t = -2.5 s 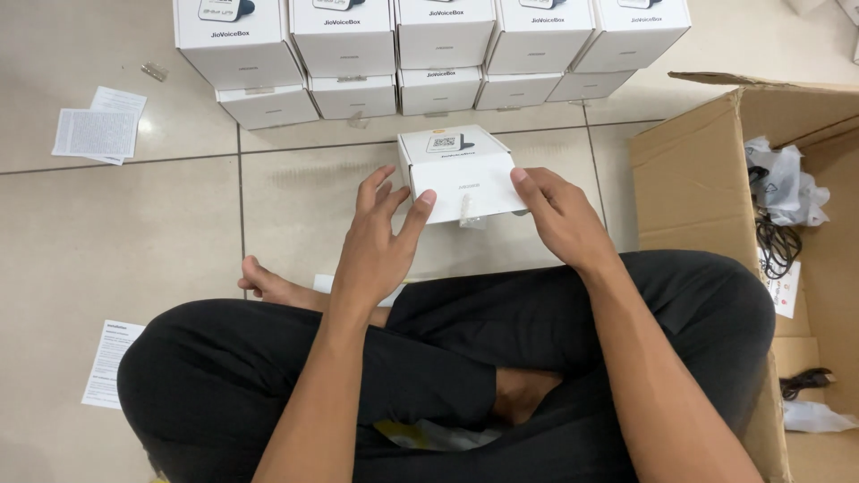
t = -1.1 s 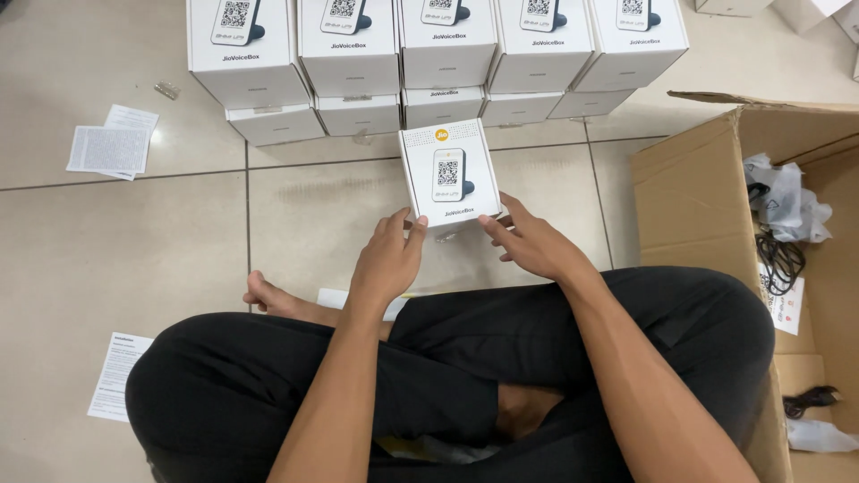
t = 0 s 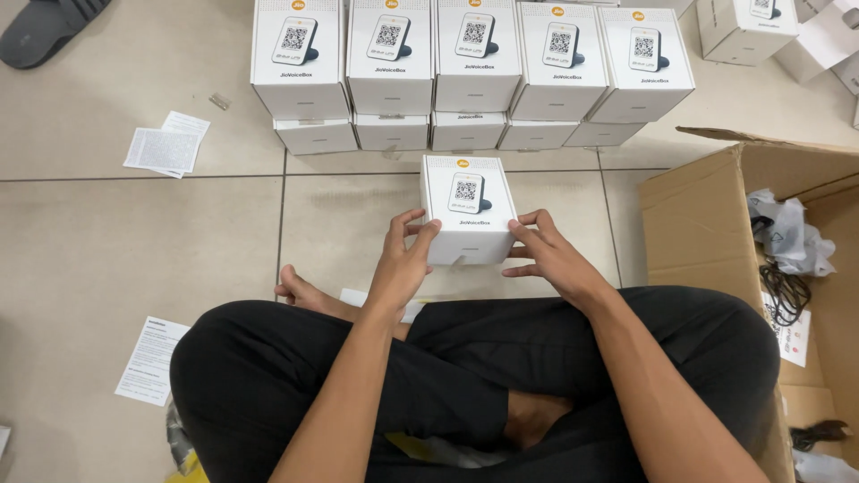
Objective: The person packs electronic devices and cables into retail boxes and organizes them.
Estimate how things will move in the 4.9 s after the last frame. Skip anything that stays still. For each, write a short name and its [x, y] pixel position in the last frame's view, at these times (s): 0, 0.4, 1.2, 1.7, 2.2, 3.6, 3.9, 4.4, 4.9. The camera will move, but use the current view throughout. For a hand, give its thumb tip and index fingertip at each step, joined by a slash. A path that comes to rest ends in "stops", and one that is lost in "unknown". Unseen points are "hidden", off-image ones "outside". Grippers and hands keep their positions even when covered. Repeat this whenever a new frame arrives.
white JioVoiceBox retail box: [467, 208] [465, 154] [328, 32] [332, 52] stops
left hand: [435, 220]/[423, 211] [414, 194]/[397, 160] [243, 23]/[244, 4] [252, 41]/[195, 1] [471, 188]/[456, 157] [406, 267]/[363, 218] [180, 446]/[89, 408] outside outside
right hand: [514, 221]/[514, 226] [514, 201]/[514, 176] [357, 35]/[377, 7] [386, 102]/[407, 56] [521, 217]/[528, 183] [485, 255]/[480, 205] [260, 382]/[223, 321] outside outside

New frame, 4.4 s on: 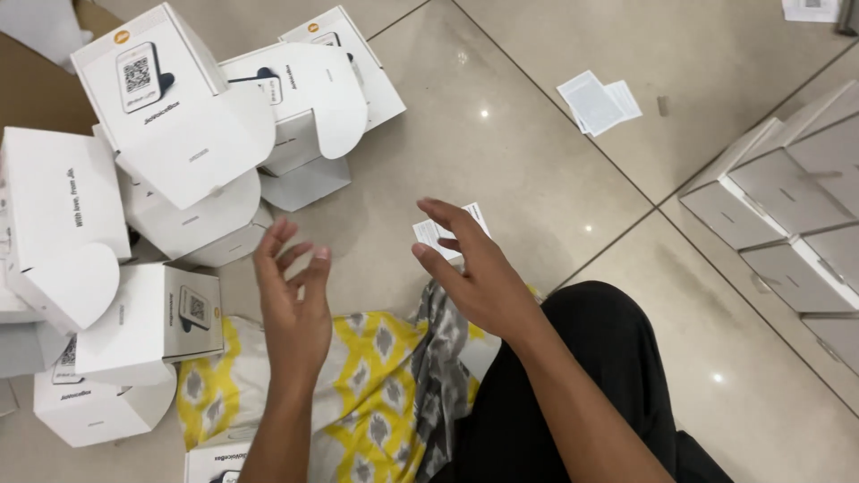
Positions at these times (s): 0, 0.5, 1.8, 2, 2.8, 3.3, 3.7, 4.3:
white JioVoiceBox retail box: [168, 101] [140, 149] [191, 147] [260, 153] [633, 239] outside outside [836, 385]
left hand: [321, 249]/[281, 217] [89, 170]/[78, 193] [177, 176]/[201, 190] [233, 181]/[257, 187] [575, 263]/[530, 169] outside/[824, 307] [843, 373]/[805, 314] [776, 335]/[781, 310]
right hand: [420, 246]/[422, 199] [395, 266]/[404, 238] [398, 255]/[403, 241] [440, 200]/[433, 193] [679, 350]/[683, 298] outside outside/[834, 424] [836, 430]/outside

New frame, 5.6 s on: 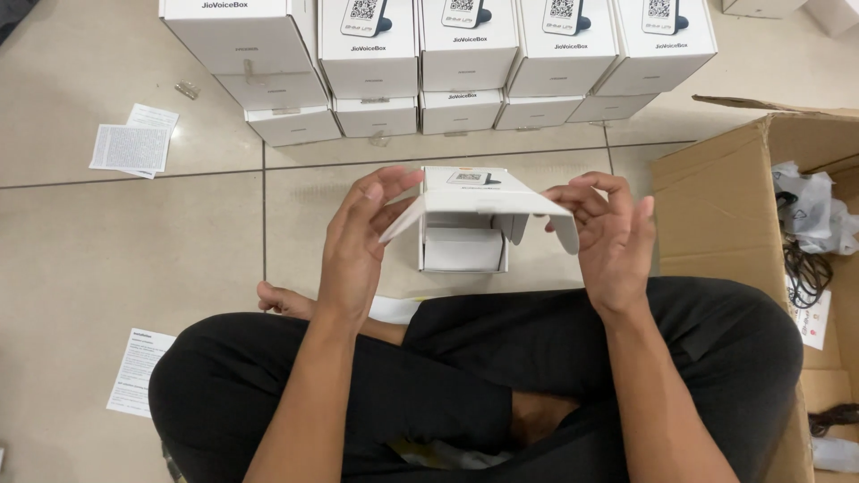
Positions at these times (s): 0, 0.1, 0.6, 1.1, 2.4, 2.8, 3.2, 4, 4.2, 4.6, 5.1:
white JioVoiceBox retail box: [466, 221] [468, 217] [465, 201] [465, 207] [463, 205] [465, 204] [465, 203] [454, 208] stops
left hand: [371, 188]/[402, 170] [354, 185]/[393, 161] [340, 185]/[377, 146] [349, 185]/[325, 145] [435, 243]/[410, 199] [436, 218]/[417, 203] [439, 217]/[412, 204] [454, 244]/[402, 210] [458, 245]/[389, 188] [524, 279]/[486, 209] [779, 342]/[774, 273]
right hand: [634, 199]/[573, 185] [659, 193]/[579, 176] [520, 212]/[524, 176] [543, 177]/[560, 170] [495, 238]/[493, 221] [494, 208]/[495, 197] [496, 212]/[509, 183] [498, 222]/[524, 196] [507, 213]/[530, 185] [586, 243]/[602, 200] outside

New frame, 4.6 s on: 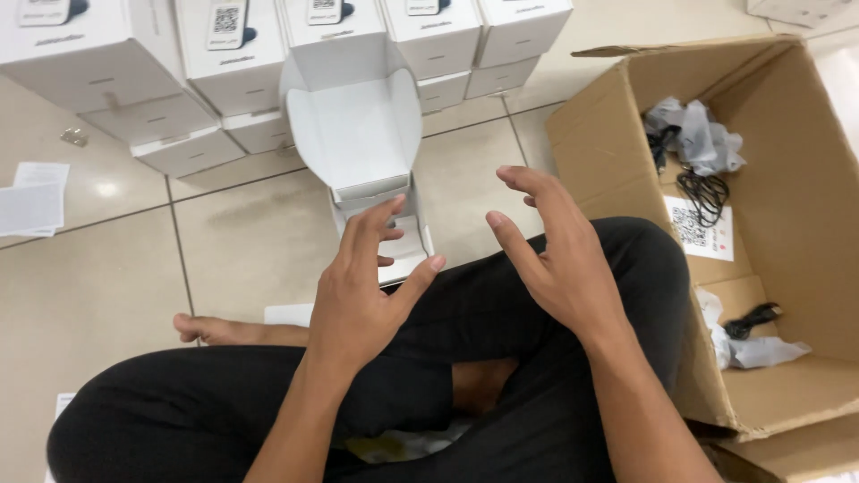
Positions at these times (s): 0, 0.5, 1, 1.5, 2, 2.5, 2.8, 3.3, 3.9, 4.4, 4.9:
coiled black cable: hidden [702, 233] [650, 257] [654, 271] [774, 188] [724, 152] [694, 136] [703, 137] [474, 236] [377, 257] [387, 269]
power adapter in translucent bag: hidden [648, 149] [648, 149] [648, 149] [648, 149] [648, 149] [678, 137] [816, 117] [533, 228] [418, 202] [418, 212]
left hand: [442, 261]/[398, 196] [665, 285]/[656, 223] [789, 176]/[799, 156] [746, 204]/[747, 167] [763, 211]/[735, 192] [731, 170]/[707, 156] [703, 156]/[682, 145] [706, 161]/[702, 145] [484, 252]/[486, 226] [378, 269]/[374, 249] [392, 290]/[386, 284]
right hand: [494, 217]/[505, 174] [748, 267]/[752, 238] [657, 274]/[663, 244] [656, 291]/[664, 275] [785, 188]/[748, 203] [626, 162]/[617, 172] [653, 157]/[657, 172] [780, 139]/[724, 163] [534, 246]/[525, 238] [433, 213]/[424, 220] [437, 222]/[433, 216]

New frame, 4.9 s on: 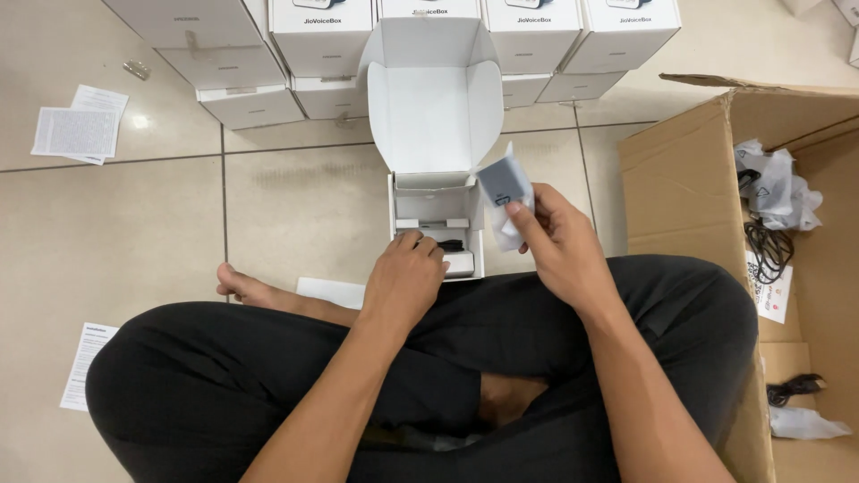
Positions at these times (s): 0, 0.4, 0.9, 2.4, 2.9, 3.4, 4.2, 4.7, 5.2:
white JioVoiceBox retail box: [435, 188] [435, 188] [435, 188] [435, 188] [453, 191] [448, 187] stops
power adapter in translucent bag: [506, 192] [439, 225] [440, 224] [435, 227] [446, 233] hidden hidden hidden hidden
left hand: [439, 267]/[433, 260] [458, 305]/[437, 278] [462, 307]/[439, 283] [463, 300]/[442, 284] [418, 212]/[402, 175] [410, 241]/[408, 225] [414, 271]/[390, 215] [411, 274]/[390, 228] [411, 271]/[391, 229]
right hand: [511, 206]/[504, 199] [466, 238]/[463, 215] [468, 251]/[446, 227] [467, 234]/[457, 216] [498, 214]/[497, 188] [490, 240]/[496, 223] [460, 269]/[443, 212] [461, 255]/[442, 195] [451, 229]/[443, 190]

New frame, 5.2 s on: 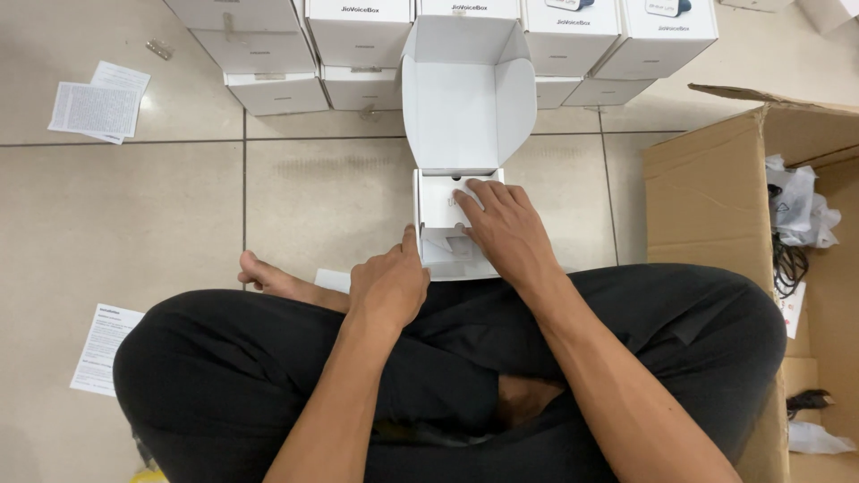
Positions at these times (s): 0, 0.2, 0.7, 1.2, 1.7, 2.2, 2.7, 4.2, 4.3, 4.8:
left hand: [423, 269]/[404, 226] [421, 269]/[405, 226] [422, 267]/[405, 225] [419, 267]/[408, 223] [413, 260]/[409, 240] [462, 265]/[442, 268] [491, 282]/[436, 276] [477, 260]/[444, 261] [459, 229]/[434, 228] [408, 143]/[412, 144]
right hand: [465, 228]/[458, 189] [473, 222]/[458, 191] [470, 221]/[456, 191] [456, 230]/[442, 188] [460, 246]/[446, 184] [464, 241]/[453, 181] [463, 243]/[456, 182] [466, 221]/[481, 189] [497, 183]/[522, 164] [572, 145]/[522, 144]

